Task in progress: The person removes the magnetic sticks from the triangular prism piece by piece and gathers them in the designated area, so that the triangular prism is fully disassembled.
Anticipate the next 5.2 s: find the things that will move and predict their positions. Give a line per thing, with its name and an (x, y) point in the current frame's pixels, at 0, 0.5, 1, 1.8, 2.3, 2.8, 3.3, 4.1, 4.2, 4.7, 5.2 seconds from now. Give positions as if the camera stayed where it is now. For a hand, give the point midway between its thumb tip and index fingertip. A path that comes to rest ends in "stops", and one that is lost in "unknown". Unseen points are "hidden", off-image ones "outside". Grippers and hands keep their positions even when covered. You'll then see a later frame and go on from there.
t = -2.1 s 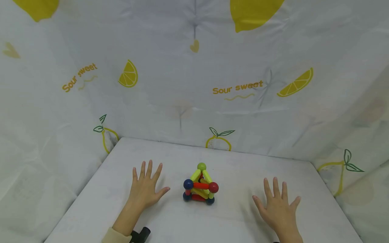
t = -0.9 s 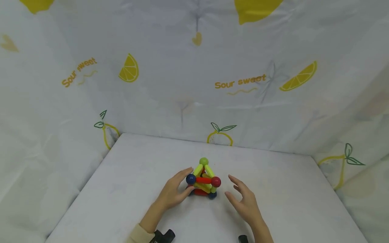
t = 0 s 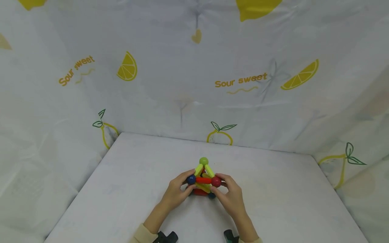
red magnetic ball: (216, 182) (216, 181) (217, 181) (218, 180) (229, 177) (230, 176) (237, 171) (240, 163) stops
right hand: (218, 182) (218, 181) (218, 181) (220, 181) (230, 177) (232, 176) (239, 170) (244, 161) stops

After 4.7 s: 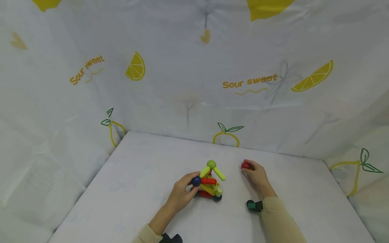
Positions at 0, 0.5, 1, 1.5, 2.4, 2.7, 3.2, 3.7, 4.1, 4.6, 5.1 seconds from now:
short red magnetic stick: (209, 181) (209, 181) (209, 181) (209, 181) (210, 181) (210, 181) (210, 181) (210, 182) (223, 178) (244, 178) (251, 179)
right hand: (249, 166) (250, 165) (252, 162) (244, 172) (211, 182) (211, 182) (210, 183) (212, 182) (225, 179) (246, 178) (255, 178)

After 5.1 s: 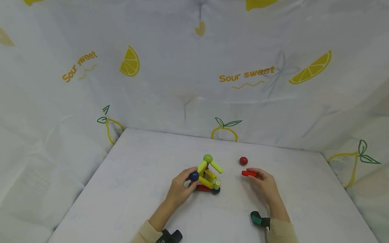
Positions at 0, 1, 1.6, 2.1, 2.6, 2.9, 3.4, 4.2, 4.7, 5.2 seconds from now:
short lime magnetic stick: (216, 167) (216, 167) (216, 167) (216, 167) (216, 167) (216, 166) (216, 167) (215, 169) (221, 170) (241, 175)
right hand: (253, 173) (251, 174) (252, 168) (244, 169) (227, 169) (220, 167) (219, 167) (219, 169) (224, 171) (243, 176)

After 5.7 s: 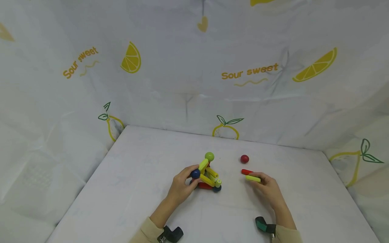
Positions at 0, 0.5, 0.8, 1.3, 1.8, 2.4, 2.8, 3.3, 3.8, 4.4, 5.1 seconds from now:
right hand: (255, 178) (251, 181) (251, 181) (253, 181) (256, 179) (251, 172) (238, 169) (218, 158) (213, 156) stops

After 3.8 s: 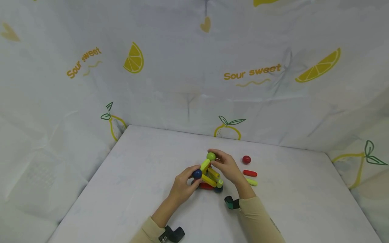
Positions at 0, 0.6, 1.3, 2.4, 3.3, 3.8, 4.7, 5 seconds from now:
green magnetic ball: (211, 157) (212, 156) (211, 156) (227, 152) (257, 158) (257, 161) stops
right hand: (214, 156) (215, 156) (215, 154) (230, 151) (262, 157) stops

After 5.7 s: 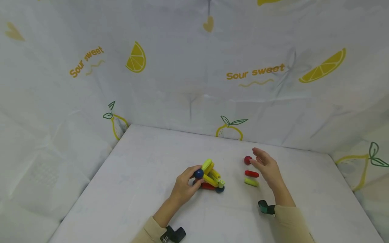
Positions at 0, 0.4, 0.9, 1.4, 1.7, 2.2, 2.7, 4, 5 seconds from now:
long yellow magnetic stick: (215, 173) (215, 173) (215, 173) (214, 174) (217, 171) (220, 169) (227, 167) (287, 170) (285, 174)
magnetic stick-and-ball prism: (210, 178) (209, 178) (209, 178) (209, 178) (209, 179) (210, 178) (209, 179) (209, 178) (202, 176)
left hand: (208, 175) (208, 175) (207, 175) (207, 175) (207, 175) (207, 175) (207, 175) (207, 175) (198, 168)
right hand: (257, 155) (232, 166) (219, 175) (218, 175) (221, 171) (227, 168) (235, 167) (291, 171) (293, 176)

